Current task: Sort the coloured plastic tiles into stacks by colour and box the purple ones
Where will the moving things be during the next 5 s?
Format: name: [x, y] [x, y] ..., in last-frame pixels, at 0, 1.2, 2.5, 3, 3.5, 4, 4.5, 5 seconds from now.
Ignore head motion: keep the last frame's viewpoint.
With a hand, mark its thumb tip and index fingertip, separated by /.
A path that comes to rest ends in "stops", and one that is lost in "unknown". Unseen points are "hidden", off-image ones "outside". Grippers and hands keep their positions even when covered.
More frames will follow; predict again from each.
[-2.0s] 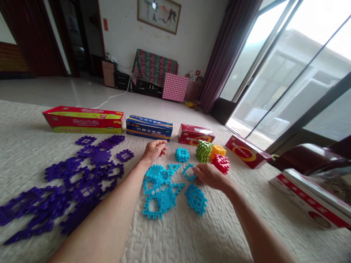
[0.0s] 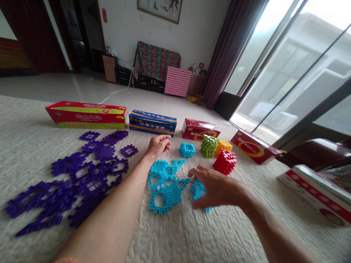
light blue square tile with cut-out: [197, 189] [196, 176] [188, 147] [188, 147] [188, 147] [188, 147] hidden hidden
light blue square window tile: [207, 208] [207, 208] [207, 208] [228, 223] [198, 168] [200, 171] [192, 144] [188, 146]
right hand: [197, 204]/[190, 180] [200, 184]/[197, 174] [205, 178]/[197, 172] [224, 232]/[212, 205] [199, 171]/[195, 159] [196, 176]/[197, 163] [195, 150]/[189, 138] [194, 155]/[188, 150]

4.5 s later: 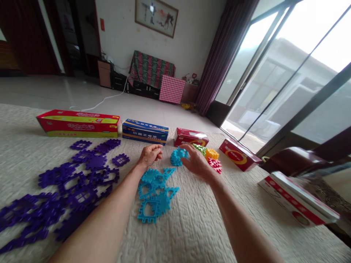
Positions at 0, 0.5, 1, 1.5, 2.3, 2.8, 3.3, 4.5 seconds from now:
light blue solid square tile: [150, 176] [150, 176] [150, 176] [150, 176] [185, 177] [186, 178] [180, 151] [179, 154]
light blue square lattice tile: [159, 180] [159, 180] [159, 180] [157, 185] [159, 187] stops
light blue triangular tile: [168, 173] [168, 173] [167, 179] [169, 181] [171, 186] stops
right hand: [184, 160]/[179, 148] [182, 164]/[177, 159] [168, 182]/[163, 178] [158, 185]/[152, 172] [188, 172]/[185, 176] [188, 183]/[182, 172] [184, 156]/[178, 147] [171, 187]/[158, 177]

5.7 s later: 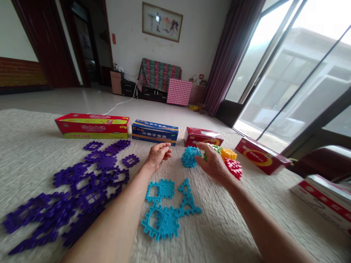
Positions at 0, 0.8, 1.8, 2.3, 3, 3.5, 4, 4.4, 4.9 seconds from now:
light blue solid square tile: [166, 188] [166, 188] [168, 179] [173, 180] [181, 160] [193, 148] [192, 151] [191, 151] [192, 146]
light blue square frame tile: [154, 192] [154, 192] [162, 177] [160, 187] stops
right hand: [197, 155]/[196, 145] [188, 156]/[190, 145] [173, 181]/[169, 182] [177, 188]/[170, 175] [184, 169]/[178, 156] [198, 153]/[195, 144] [192, 154]/[193, 143] [191, 154]/[191, 144] [193, 151]/[191, 140]

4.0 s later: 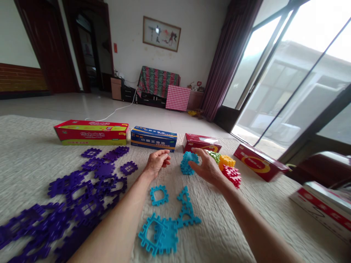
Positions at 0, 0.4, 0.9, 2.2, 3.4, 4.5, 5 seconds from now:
light blue square frame tile: [159, 196] [159, 196] [159, 196] [159, 193] [181, 169] [191, 156] [191, 156]
right hand: [191, 161]/[191, 150] [190, 161]/[189, 151] [191, 158]/[189, 146] [166, 205]/[157, 196] [182, 177]/[177, 167] [168, 234]/[161, 212] [162, 252]/[149, 242]

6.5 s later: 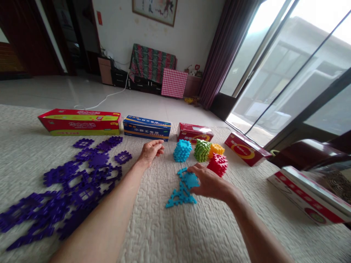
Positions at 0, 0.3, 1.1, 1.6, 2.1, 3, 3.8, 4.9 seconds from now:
light blue square frame tile: [185, 176] [185, 176] [185, 176] [188, 176] [187, 146] [185, 143] stops
light blue solid square tile: [191, 180] [191, 174] [184, 144] [184, 144] hidden hidden hidden hidden
light blue triangular tile: [186, 196] [186, 196] [186, 196] [186, 196] [186, 196] [185, 193] [186, 194] [190, 181]
right hand: [194, 188]/[188, 175] [193, 180]/[189, 168] [193, 159]/[189, 156] [190, 183]/[181, 173] [191, 156]/[186, 145] [189, 204]/[177, 186] [189, 200]/[180, 189] [192, 174]/[188, 170]

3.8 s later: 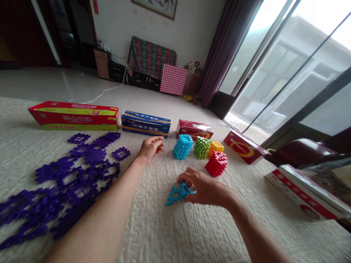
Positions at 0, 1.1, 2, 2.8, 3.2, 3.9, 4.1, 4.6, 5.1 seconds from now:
light blue triangular tile: [185, 191] [189, 178] [189, 175] [187, 162] [189, 163] [199, 138] [194, 133] [186, 134] [186, 137]
right hand: [189, 197]/[180, 186] [192, 171]/[188, 167] [188, 181]/[185, 172] [184, 161]/[189, 155] [184, 160]/[190, 156] [195, 139]/[197, 136] [190, 132]/[193, 130] [183, 133]/[187, 132] [185, 186]/[174, 174]

